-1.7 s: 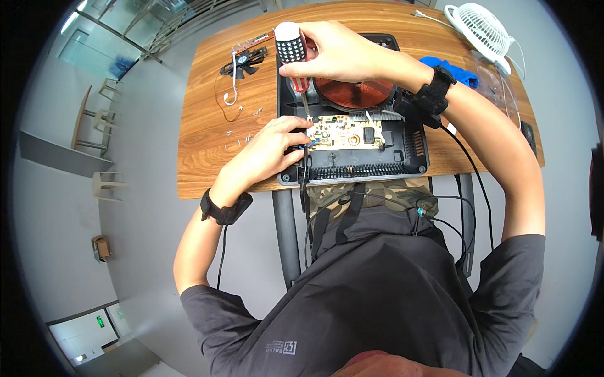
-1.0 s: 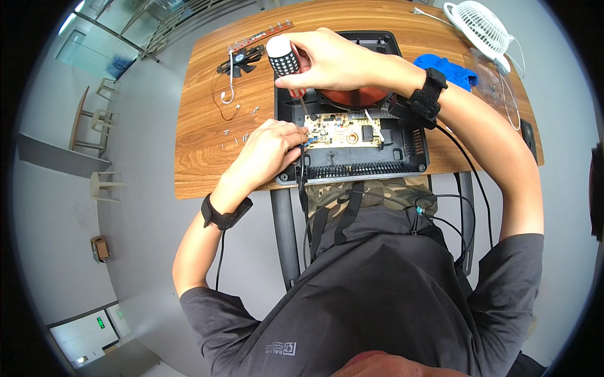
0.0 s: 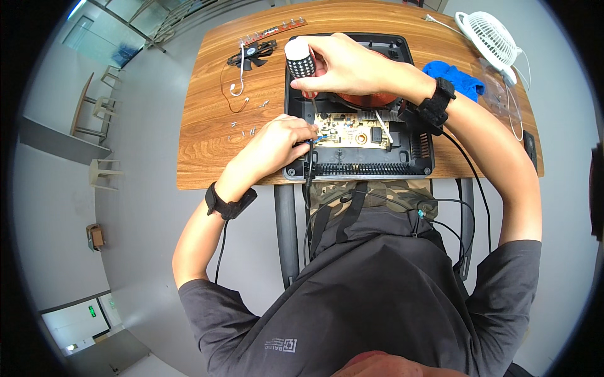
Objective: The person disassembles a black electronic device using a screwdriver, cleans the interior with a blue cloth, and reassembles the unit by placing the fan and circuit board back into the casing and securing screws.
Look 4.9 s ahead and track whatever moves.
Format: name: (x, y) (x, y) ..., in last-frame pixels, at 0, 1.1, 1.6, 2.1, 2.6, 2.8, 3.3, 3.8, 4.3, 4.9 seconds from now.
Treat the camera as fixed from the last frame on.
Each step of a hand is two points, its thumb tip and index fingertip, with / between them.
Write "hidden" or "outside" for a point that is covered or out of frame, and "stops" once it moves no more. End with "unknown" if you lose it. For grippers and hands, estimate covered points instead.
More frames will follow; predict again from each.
left hand: (308, 147)/(313, 137) (315, 69)/(297, 53) (300, 71)/(295, 51) (312, 59)/(287, 51) (308, 54)/(302, 37) (307, 53)/(303, 40) (305, 53)/(296, 44) (311, 55)/(305, 40) (314, 52)/(301, 46) (307, 54)/(299, 44)
right hand: (295, 84)/(296, 66) (304, 89)/(305, 71) (297, 87)/(299, 62) (296, 78)/(302, 67) (298, 83)/(302, 63) (296, 84)/(298, 55) (296, 81)/(295, 68) (295, 82)/(300, 70) (289, 77)/(298, 72) (288, 79)/(301, 79)

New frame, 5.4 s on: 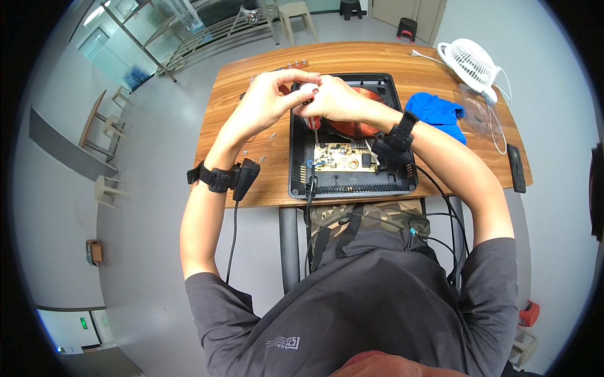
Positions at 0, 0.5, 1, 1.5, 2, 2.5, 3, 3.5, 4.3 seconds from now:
left hand: (311, 96)/(311, 82) (309, 100)/(310, 83) (306, 97)/(300, 84) (309, 97)/(308, 80) (307, 99)/(309, 84) (285, 129)/(284, 122) (312, 179)/(300, 159) (314, 176)/(301, 163) (312, 170)/(309, 165)

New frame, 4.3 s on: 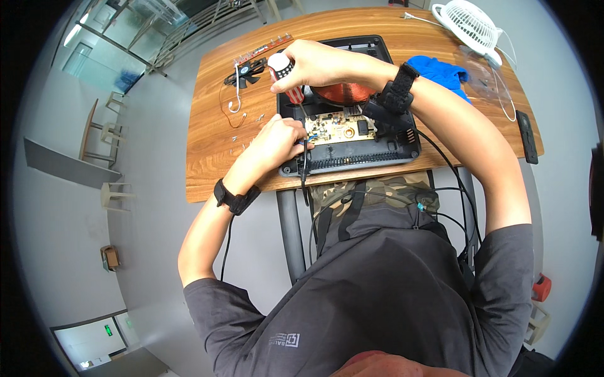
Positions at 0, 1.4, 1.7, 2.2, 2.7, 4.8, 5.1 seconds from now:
left hand: (306, 147)/(302, 142) (303, 145)/(298, 134) (303, 148)/(299, 132) (299, 145)/(300, 125) (298, 150)/(301, 129) (309, 145)/(302, 120) (309, 146)/(302, 121)
right hand: (274, 92)/(285, 83) (270, 83)/(282, 75) (277, 78)/(284, 73) (271, 75)/(281, 66) (278, 79)/(278, 71) (281, 92)/(278, 81) (281, 91)/(277, 81)

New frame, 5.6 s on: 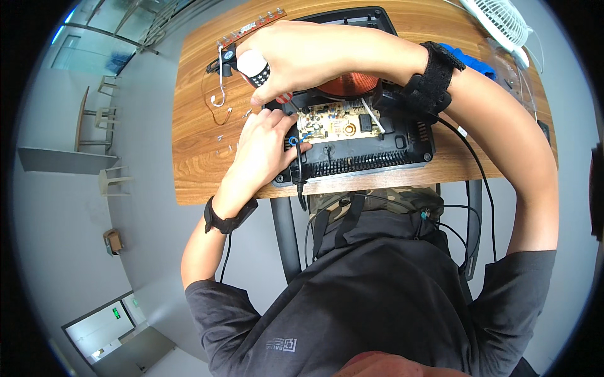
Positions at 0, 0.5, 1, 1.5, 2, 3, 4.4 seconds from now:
stars-and-stripes screwdriver: (263, 77) (259, 70) (260, 72) (248, 65) (258, 68) (245, 66) (248, 63)
left hand: (303, 146)/(295, 117) (300, 146)/(296, 118) (274, 144)/(282, 115) (228, 142)/(229, 132) (237, 114)/(237, 110) (242, 118)/(238, 117) (269, 121)/(265, 118)
right hand: (260, 96)/(266, 80) (255, 85)/(263, 70) (244, 92)/(262, 75) (226, 86)/(249, 69) (235, 86)/(260, 74) (219, 94)/(248, 75) (217, 89)/(239, 70)

